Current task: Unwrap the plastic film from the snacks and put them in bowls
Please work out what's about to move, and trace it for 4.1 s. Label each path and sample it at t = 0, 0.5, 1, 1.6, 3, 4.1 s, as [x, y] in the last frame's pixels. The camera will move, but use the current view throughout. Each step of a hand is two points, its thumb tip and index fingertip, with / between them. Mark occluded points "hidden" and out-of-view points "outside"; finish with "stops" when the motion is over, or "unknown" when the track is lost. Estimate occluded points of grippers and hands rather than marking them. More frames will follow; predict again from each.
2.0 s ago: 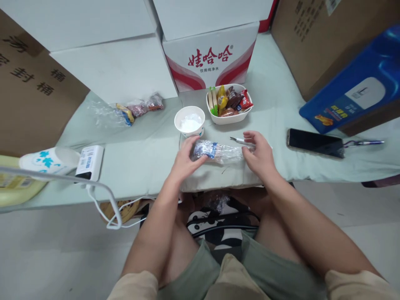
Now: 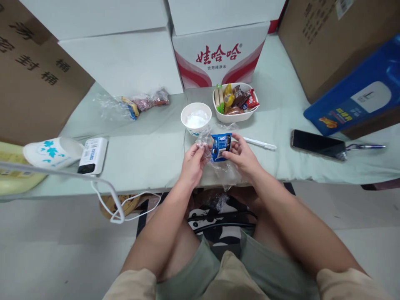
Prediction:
blue and pink snack packets: [221, 147] [232, 142] [235, 124] [237, 107] stops
clear plastic film: [217, 158] [209, 162] [206, 158] [205, 157] [216, 161] [206, 158]
left hand: [206, 144]/[207, 146] [191, 141]/[192, 142] [186, 141]/[186, 142] [186, 141]/[187, 142] [178, 140]/[177, 143] [181, 158]/[179, 156]
right hand: [220, 153]/[225, 139] [231, 147]/[230, 143] unknown

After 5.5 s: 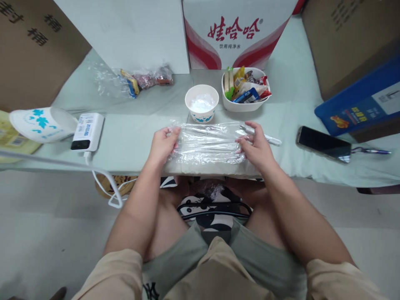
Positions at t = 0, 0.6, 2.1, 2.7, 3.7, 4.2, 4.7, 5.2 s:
clear plastic film: [206, 143] [204, 168] [204, 144] [210, 152] [213, 146] [222, 134] [228, 131] [223, 136]
left hand: [182, 126]/[177, 135] [197, 141]/[189, 145] [199, 156]/[200, 146] [202, 140]/[194, 128] [193, 135]/[193, 137] [209, 132]/[197, 121] [231, 141]/[224, 122] [225, 136]/[220, 130]
right hand: [236, 140]/[243, 124] [210, 157]/[205, 142] [216, 156]/[212, 144] [222, 143]/[227, 128] [237, 139]/[230, 142] [236, 137]/[241, 129] [233, 142]/[234, 136] [227, 132]/[232, 130]

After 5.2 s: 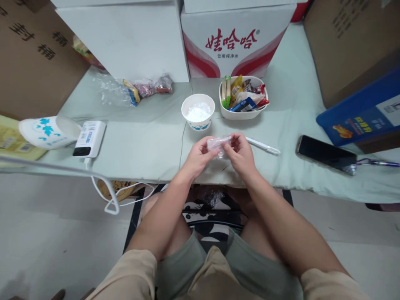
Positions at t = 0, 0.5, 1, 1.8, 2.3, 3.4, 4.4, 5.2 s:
clear plastic film: [218, 146] [193, 96] [201, 114] hidden hidden hidden hidden hidden
red-brown snack packets: [164, 84] [164, 84] [164, 84] [164, 84] [163, 83] [228, 137] [199, 138] [217, 151]
clear plastic film: [164, 83] [164, 83] [164, 83] [164, 83] [164, 81] [227, 136] [201, 137] [219, 151]
slim white craft knife: [260, 145] [260, 145] [260, 145] [260, 145] [260, 145] [260, 145] [220, 146] [241, 142]
left hand: [219, 147]/[216, 140] [186, 103]/[184, 97] [205, 114]/[202, 115] [202, 118]/[202, 119] [175, 87]/[163, 81] [224, 157]/[228, 146] [206, 151]/[192, 130] [216, 158]/[208, 133]
right hand: [223, 142]/[228, 139] [214, 137]/[212, 137] [212, 135]/[210, 137] [216, 137]/[214, 139] [212, 135]/[210, 138] [229, 129]/[230, 124] [224, 145]/[217, 155] [242, 150]/[236, 138]

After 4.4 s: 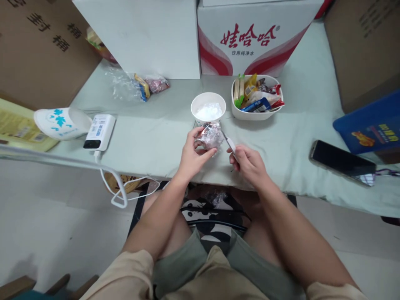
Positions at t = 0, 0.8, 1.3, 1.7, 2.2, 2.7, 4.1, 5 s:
red-brown snack packets: [209, 137] [228, 151] [230, 149] [234, 145] [232, 148] [218, 149] [214, 152] [223, 159]
clear plastic film: [211, 136] [231, 152] [237, 148] [244, 142] [239, 145] [225, 149] [217, 153] [214, 164]
slim white craft knife: [232, 147] [252, 143] [264, 149] stops
left hand: [217, 151]/[204, 129] [227, 158]/[218, 132] [227, 156]/[222, 140] [198, 134]/[196, 140] [215, 140]/[208, 143] [204, 139]/[202, 141] [200, 140]/[194, 142] [206, 127]/[205, 136]
right hand: [237, 145]/[227, 156] [253, 151]/[248, 139] [250, 144]/[252, 146] [271, 149]/[274, 138] [254, 152]/[254, 144] [244, 152]/[241, 146] [230, 170]/[221, 169] [229, 168]/[222, 147]

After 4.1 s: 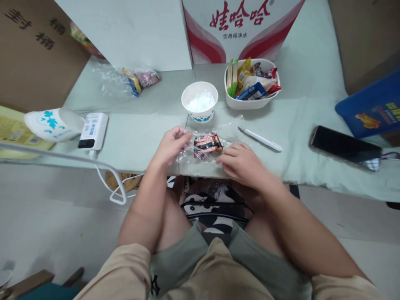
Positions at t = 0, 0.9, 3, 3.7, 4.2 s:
red-brown snack packets: [207, 145] [217, 151] [262, 69] stops
clear plastic film: [209, 145] [206, 158] [214, 154] [210, 157] [213, 159]
left hand: [192, 133]/[187, 136] [196, 119]/[196, 129] [198, 117]/[196, 127] [185, 123]/[185, 128] [180, 141]/[167, 124]
right hand: [225, 163]/[216, 162] [224, 160]/[216, 139] [251, 48]/[263, 54] [247, 181]/[243, 183] [257, 184]/[249, 183]

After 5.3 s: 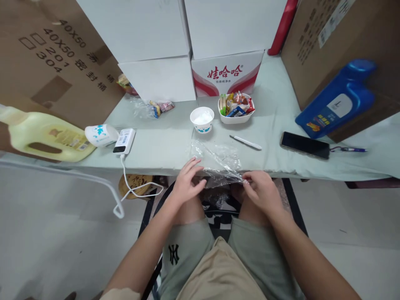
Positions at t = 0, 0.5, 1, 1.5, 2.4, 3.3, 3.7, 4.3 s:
clear plastic film: [217, 163] [216, 163] [212, 162] [208, 156] [209, 155] [220, 163] [221, 161] [216, 166]
left hand: [205, 181]/[206, 170] [202, 177]/[207, 176] [189, 177]/[187, 177] [189, 154]/[185, 155] [186, 151]/[186, 157] [197, 154]/[193, 160] [202, 151]/[201, 144] [208, 148]/[210, 141]
right hand: [245, 180]/[241, 181] [245, 183]/[241, 184] [244, 182]/[243, 185] [233, 160]/[230, 165] [237, 150]/[236, 156] [247, 165]/[248, 154] [245, 166]/[243, 154] [224, 164]/[225, 148]

